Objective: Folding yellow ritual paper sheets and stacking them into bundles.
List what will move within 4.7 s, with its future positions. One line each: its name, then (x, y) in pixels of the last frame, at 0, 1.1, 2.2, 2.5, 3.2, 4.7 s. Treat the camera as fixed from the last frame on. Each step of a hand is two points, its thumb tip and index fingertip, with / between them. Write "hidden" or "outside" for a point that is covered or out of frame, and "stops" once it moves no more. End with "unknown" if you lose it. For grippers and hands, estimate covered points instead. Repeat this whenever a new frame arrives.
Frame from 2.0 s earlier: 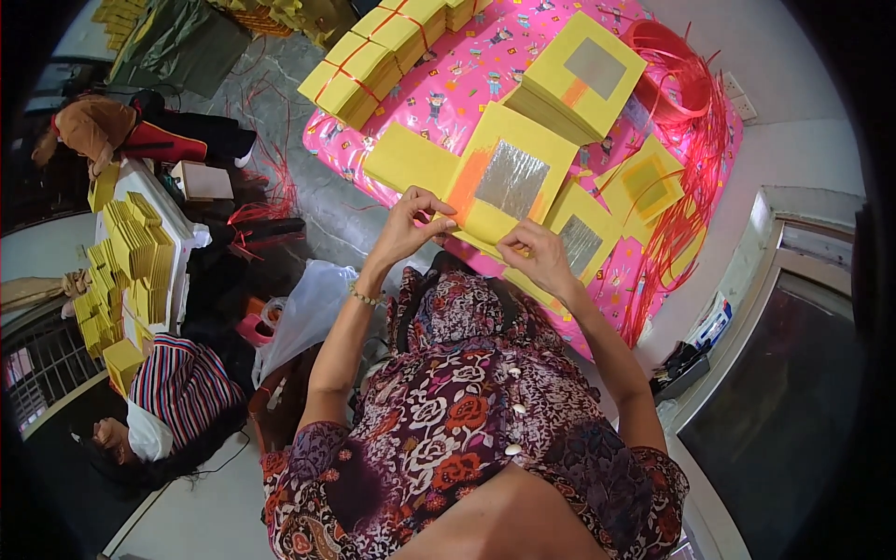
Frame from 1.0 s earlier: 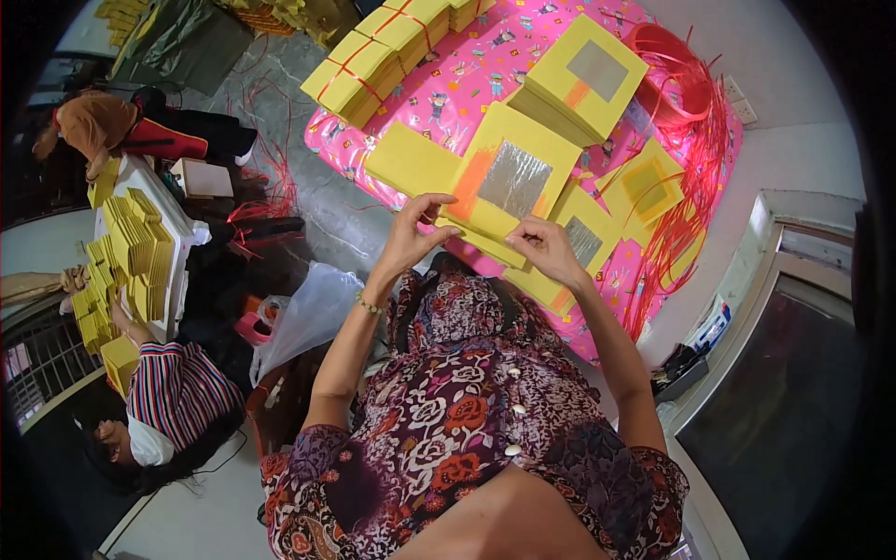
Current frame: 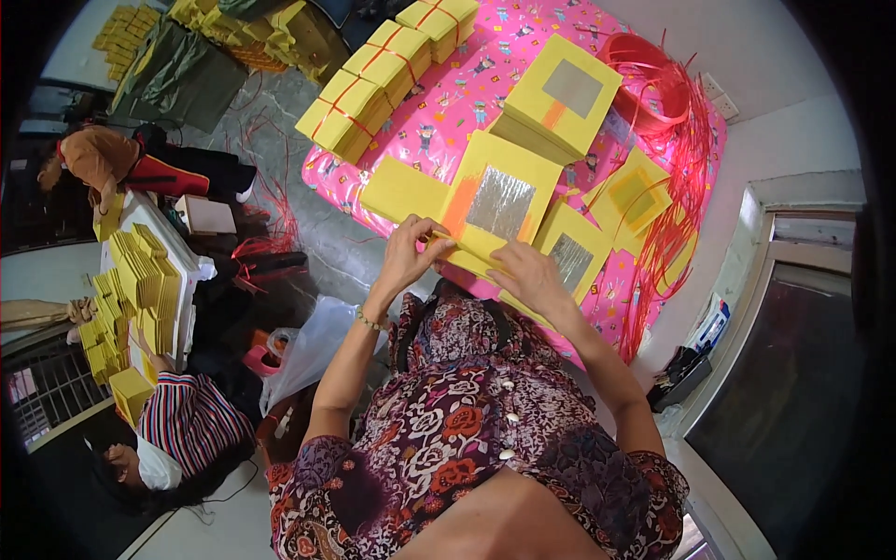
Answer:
yellow joss paper with silver foil: (500, 200) (501, 171) stops
left hand: (452, 245)/(441, 235) (509, 225)/(519, 186) (508, 231)/(518, 195) (507, 233)/(515, 196) (507, 236)/(513, 197) (513, 245)/(509, 202)
right hand: (494, 274)/(499, 260) (521, 158)/(527, 153) (507, 157)/(510, 144) stops

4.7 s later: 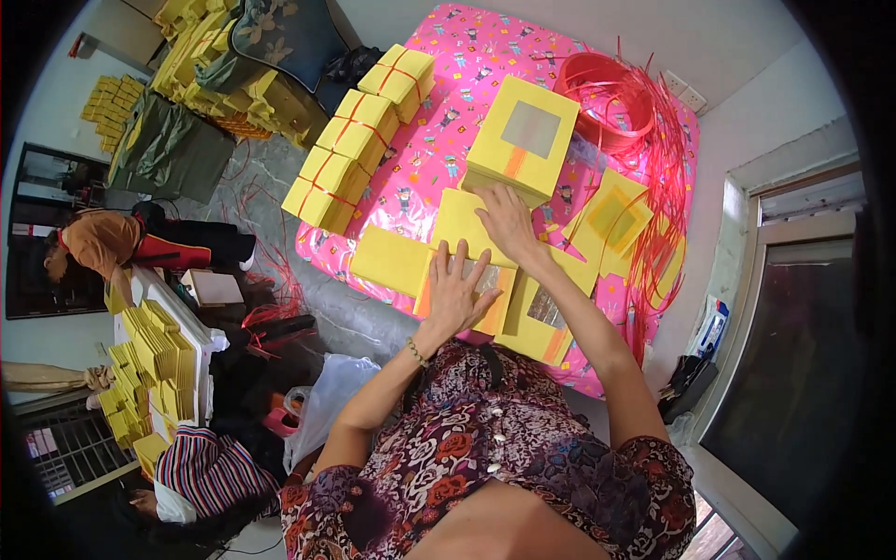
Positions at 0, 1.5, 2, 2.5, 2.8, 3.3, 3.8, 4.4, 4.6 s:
yellow joss paper with silver foil: (470, 225) (479, 227) (477, 225) (478, 225) (476, 227) (467, 251) (389, 245) (390, 260) (393, 261)
left hand: (498, 291)/(488, 251) (470, 300)/(458, 249) (464, 293)/(455, 250) (466, 262)/(449, 256) (464, 238)/(457, 240) (445, 268)/(441, 253) (382, 264)/(374, 250) (388, 273)/(374, 265) (390, 274)/(374, 266)
right hand: (479, 212)/(480, 192) (490, 298)/(480, 261) (492, 291)/(480, 258) (494, 266)/(489, 245) (495, 267)/(490, 250) (510, 261)/(518, 240) (487, 267)/(487, 254) (502, 279)/(500, 270) (502, 279)/(500, 270)

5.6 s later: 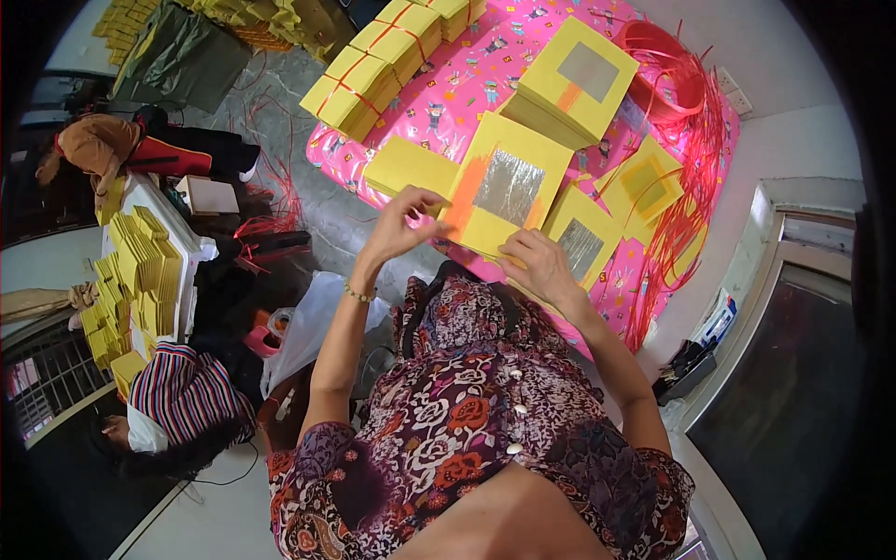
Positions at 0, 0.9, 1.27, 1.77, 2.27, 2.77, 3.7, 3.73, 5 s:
yellow joss paper with silver foil: (505, 186) (506, 185) (506, 184) (505, 184) (508, 182) (520, 166) (515, 148) stops
left hand: (444, 224)/(437, 195) (449, 242)/(452, 209) (450, 243)/(453, 210) (451, 242)/(453, 210) (457, 240)/(452, 212) (478, 201)/(470, 171) (528, 221)/(535, 172) (528, 221)/(535, 172) (519, 228)/(525, 182)
right hand: (504, 262)/(508, 250) (508, 244)/(513, 246) (507, 243)/(514, 247) (507, 242)/(512, 246) (507, 242)/(512, 245) (530, 201)/(530, 194) (527, 134)/(524, 123) (526, 134)/(523, 123) (520, 133)/(515, 122)

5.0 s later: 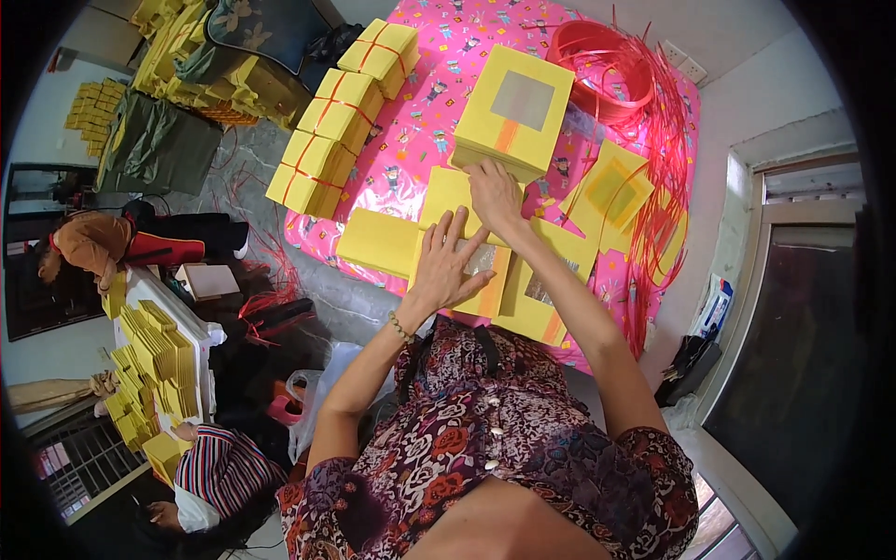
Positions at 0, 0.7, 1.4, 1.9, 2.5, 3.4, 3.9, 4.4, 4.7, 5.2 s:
yellow joss paper with silver foil: (463, 202) (464, 203) (465, 204) (464, 205) (473, 207) (473, 204) (471, 204) (471, 202) (449, 213) (371, 238)
left hand: (491, 272)/(486, 227) (488, 277)/(480, 231) (491, 282)/(482, 234) (493, 282)/(482, 232) (490, 281)/(468, 227) (455, 271)/(449, 226) (452, 265)/(448, 225) (465, 232)/(463, 230) (448, 224)/(438, 216) (367, 247)/(361, 242)

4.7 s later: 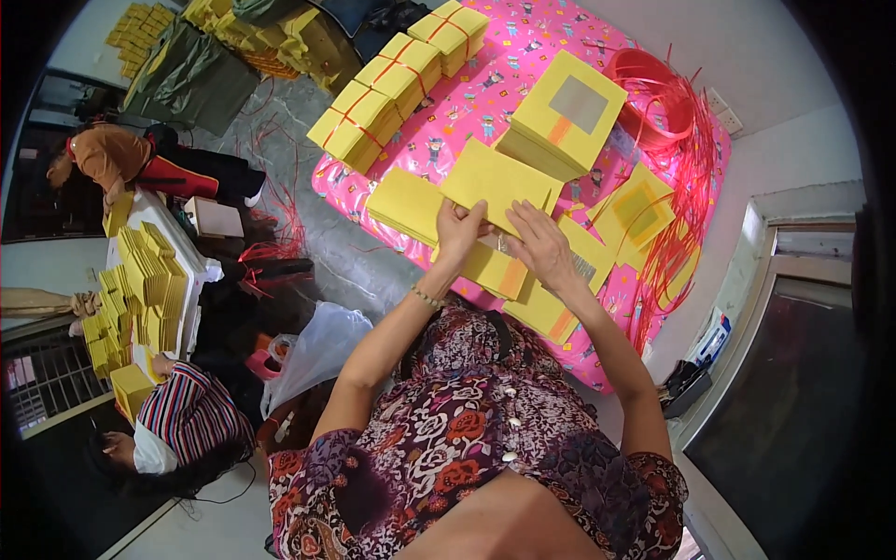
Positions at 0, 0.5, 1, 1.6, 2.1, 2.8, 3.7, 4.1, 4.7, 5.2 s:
yellow joss paper with silver foil: (496, 186) (405, 197) (412, 207) stops
yellow joss paper with silver foil: (494, 251) (494, 251) (494, 251) (494, 251) (494, 251) (494, 251) (502, 222) (501, 219) (501, 214) (515, 197)
left hand: (483, 203)/(474, 194) (395, 210)/(388, 205) (403, 218)/(390, 212) (437, 230)/(429, 210) (442, 238)/(429, 207) (434, 231)/(426, 203) (448, 268)/(450, 244) (448, 268)/(450, 245) (449, 268)/(450, 244) (467, 241)/(457, 201)
right hand: (513, 239)/(512, 213) (513, 258)/(512, 233) (515, 259)/(512, 235) (515, 259)/(512, 236) (516, 260)/(511, 236) (495, 288)/(498, 261) (499, 274)/(501, 273) (500, 271)/(502, 272) (500, 269)/(503, 272) (521, 227)/(524, 228)

